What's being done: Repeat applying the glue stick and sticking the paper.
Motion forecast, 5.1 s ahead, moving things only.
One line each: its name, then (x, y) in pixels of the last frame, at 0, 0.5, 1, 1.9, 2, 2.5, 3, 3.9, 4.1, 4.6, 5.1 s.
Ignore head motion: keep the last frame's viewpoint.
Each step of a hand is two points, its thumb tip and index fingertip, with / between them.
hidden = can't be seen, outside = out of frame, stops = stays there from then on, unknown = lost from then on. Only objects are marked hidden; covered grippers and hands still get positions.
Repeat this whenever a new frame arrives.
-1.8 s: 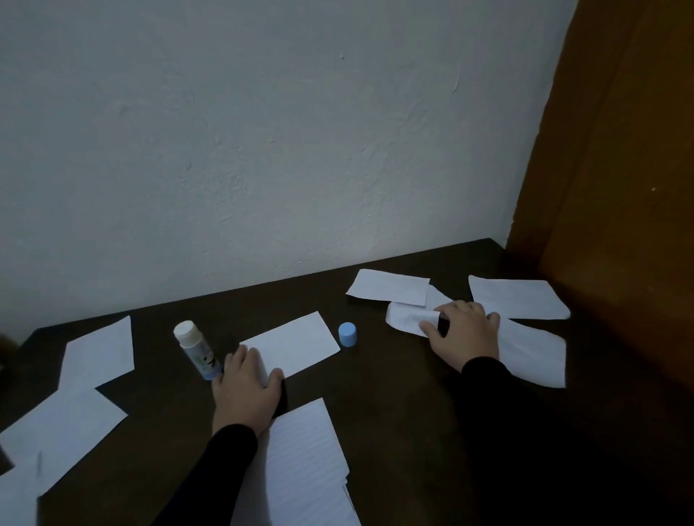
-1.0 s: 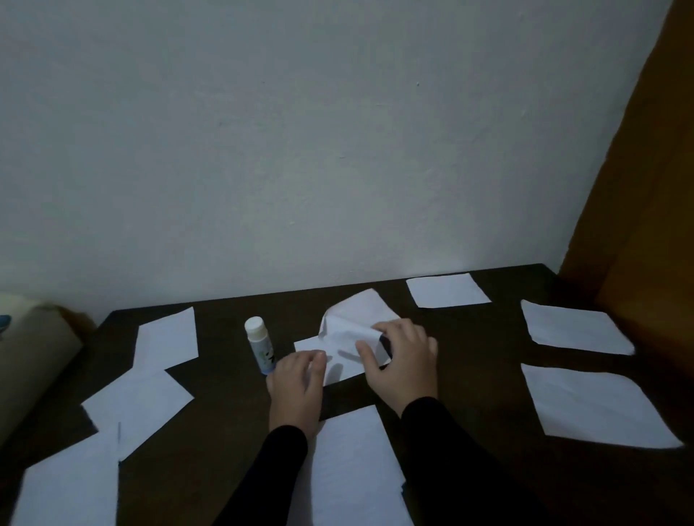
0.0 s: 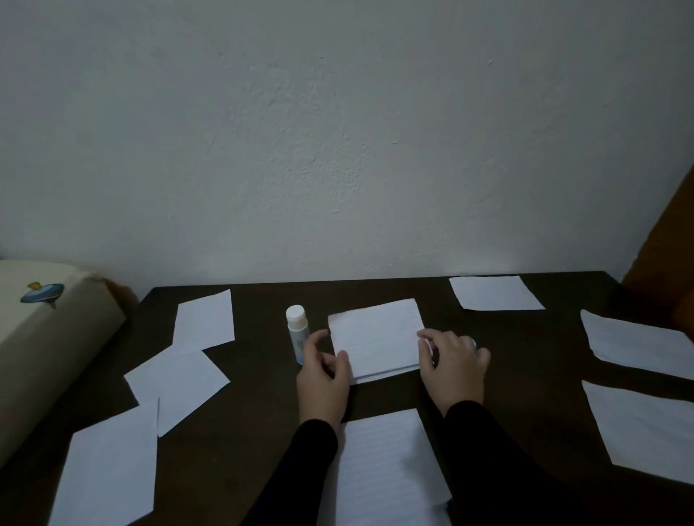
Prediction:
glue stick: (299, 334) (299, 334) (299, 334) (299, 334) (299, 334) (299, 334) (299, 334) (251, 385) (256, 387) (236, 389) (127, 389)
lined white paper piece: (376, 338) (379, 348) (377, 350) (375, 349) (375, 349) (375, 349) (373, 352) (363, 438) (361, 454) (372, 451) (372, 451)
left hand: (343, 353)/(334, 333) (348, 356)/(352, 350) (359, 354)/(360, 322) (360, 362)/(338, 336) (356, 366)/(337, 340) (361, 361)/(335, 334) (312, 354)/(284, 347) (270, 399)/(254, 380) (273, 400)/(258, 381) (256, 395)/(244, 381) (142, 392)/(133, 389)
right hand: (422, 340)/(420, 329) (417, 344)/(419, 335) (389, 334)/(381, 323) (388, 354)/(404, 328) (391, 358)/(406, 331) (378, 357)/(390, 327) (380, 348)/(400, 312) (379, 433)/(383, 393) (362, 456)/(364, 400) (347, 449)/(344, 405) (204, 397)/(216, 377)

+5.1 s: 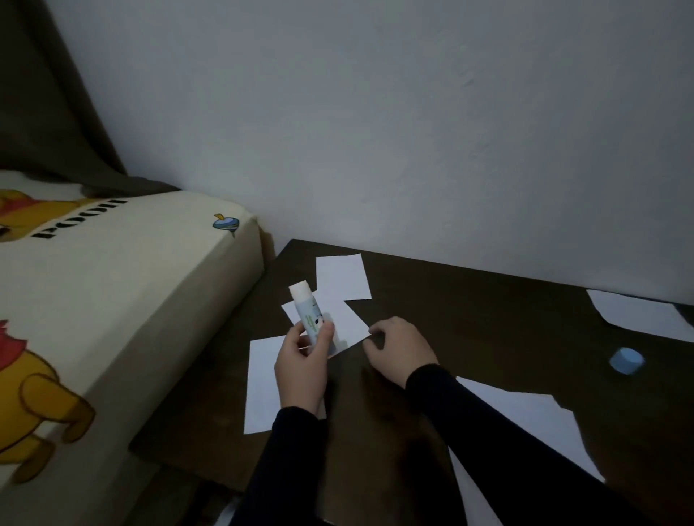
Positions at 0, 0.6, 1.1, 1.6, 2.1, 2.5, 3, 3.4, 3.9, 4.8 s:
glue stick: (310, 314) (304, 315) (354, 320) (428, 332) (470, 318) (511, 325) (527, 338) (478, 314) (430, 305) (523, 297)
white paper piece: (334, 323) (326, 321) (403, 319) (489, 335) (511, 337) stops
left hand: (324, 320)/(306, 316) (315, 319)/(301, 317) (366, 324)/(350, 312) (434, 334)/(420, 323) (473, 306)/(471, 310) (530, 342)/(521, 306) (536, 356)/(546, 330) (490, 327)/(477, 291) (454, 303)/(420, 288) (540, 309)/(529, 285)
right hand: (364, 339)/(368, 326) (346, 336)/(361, 325) (430, 326)/(432, 305) (517, 347)/(517, 328) (529, 364)/(524, 338) (527, 366)/(525, 336) (528, 366)/(528, 337) (530, 367)/(527, 340) (528, 377)/(526, 340) (535, 358)/(538, 333)

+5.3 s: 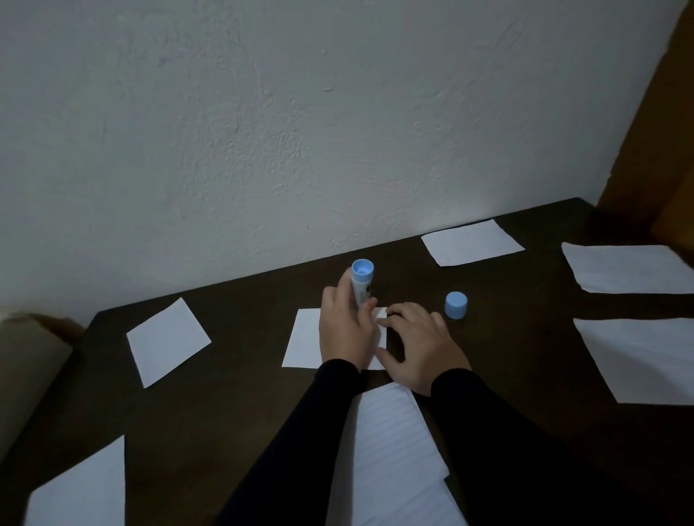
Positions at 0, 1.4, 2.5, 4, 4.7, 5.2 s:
glue stick: (362, 285) (311, 312) (287, 316) (351, 262) (232, 331) (253, 321)
white paper piece: (335, 338) (350, 326) (353, 323) (362, 326) (348, 338) (346, 337)
left hand: (370, 298)/(353, 266) (331, 321)/(308, 303) (314, 320)/(292, 306) (363, 275)/(350, 257) (254, 323)/(240, 317) (272, 323)/(249, 319)
right hand: (375, 346)/(376, 317) (377, 338)/(364, 315) (375, 345)/(368, 320) (380, 332)/(385, 316) (378, 336)/(382, 314) (373, 340)/(373, 314)

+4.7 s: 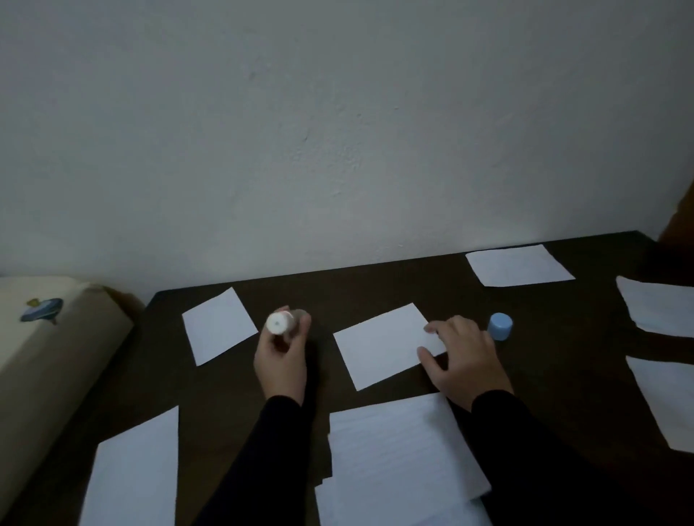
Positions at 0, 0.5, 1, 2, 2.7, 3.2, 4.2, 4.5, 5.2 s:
glue stick: (283, 324) (300, 318) stops
lined white paper piece: (518, 266) (518, 266) (518, 266) (497, 275) (442, 269) (369, 324) (391, 344) stops
left hand: (304, 319)/(290, 312) (319, 321)/(296, 315) (372, 357)/(354, 333) (378, 355)/(350, 329) (378, 351)/(353, 330) (354, 345)/(358, 358) (364, 357)/(362, 351) (369, 360)/(364, 356) (387, 344)/(379, 314)
right hand: (419, 347)/(424, 326) (413, 350)/(414, 325) (417, 364)/(412, 334) (470, 282)/(476, 276) (443, 278)/(446, 266) (361, 350)/(364, 317) (442, 323)/(431, 318) (444, 326)/(435, 320) (395, 341)/(383, 315)

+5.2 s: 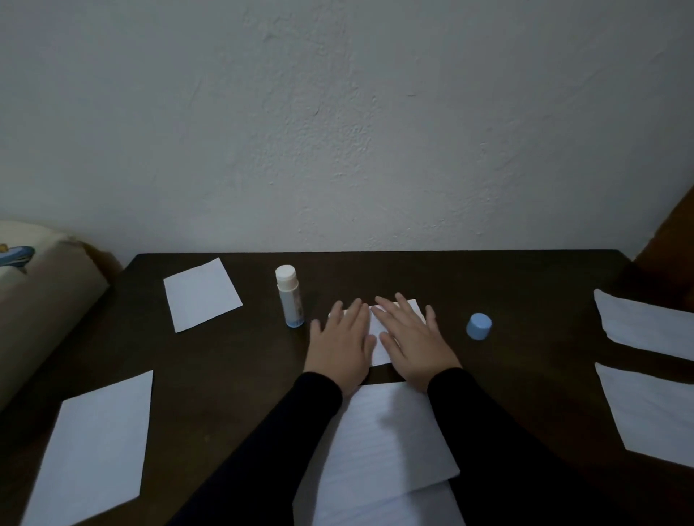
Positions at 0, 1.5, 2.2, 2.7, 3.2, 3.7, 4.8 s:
glue stick: (290, 296) (290, 296) (293, 296) (246, 350) (258, 349) (256, 351) (161, 336)
lined white paper piece: (377, 332) (374, 334) (374, 334) (374, 336) (368, 327) (366, 422) (371, 419)
left hand: (373, 330)/(367, 299) (352, 344)/(333, 314) (304, 312)/(289, 300) (263, 365)/(248, 352) (272, 365)/(253, 349) (271, 365)/(254, 351) (172, 342)/(168, 338)
right hand: (381, 327)/(371, 301) (367, 336)/(392, 299) (367, 335)/(399, 296) (375, 342)/(390, 308) (377, 333)/(388, 285) (360, 423)/(382, 377) (241, 340)/(252, 324)

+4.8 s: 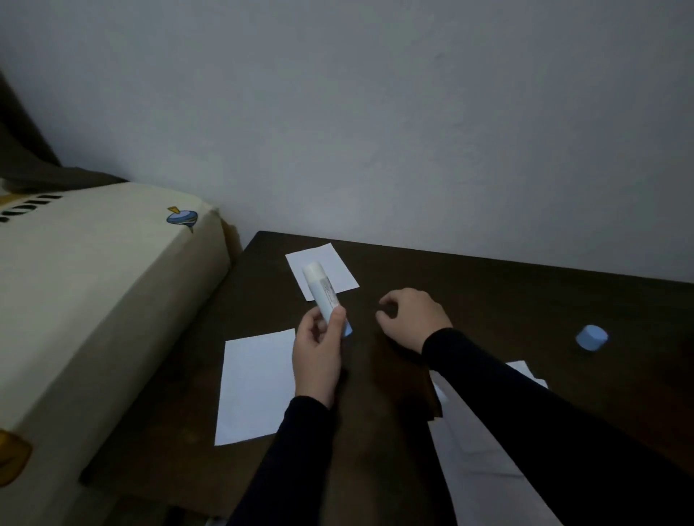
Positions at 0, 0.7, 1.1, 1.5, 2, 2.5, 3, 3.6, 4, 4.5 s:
glue stick: (326, 297) (291, 294) (295, 296) (345, 305) (425, 314) (440, 307) (466, 299) (490, 317) (447, 313) (419, 294)
white paper piece: (323, 270) (319, 271) (324, 269) (406, 289) (467, 323) stops
left hand: (336, 304)/(325, 301) (301, 296)/(294, 298) (308, 299)/(298, 301) (357, 314)/(343, 309) (434, 322)/(423, 311) (440, 295)/(446, 300) (480, 316)/(469, 290) (494, 340)/(495, 316) (448, 331)/(445, 300) (428, 311)/(414, 284)
right hand: (375, 314)/(379, 302) (333, 286)/(356, 286) (358, 281)/(356, 286) (447, 292)/(443, 281) (494, 329)/(501, 297) (489, 353)/(484, 314) stops

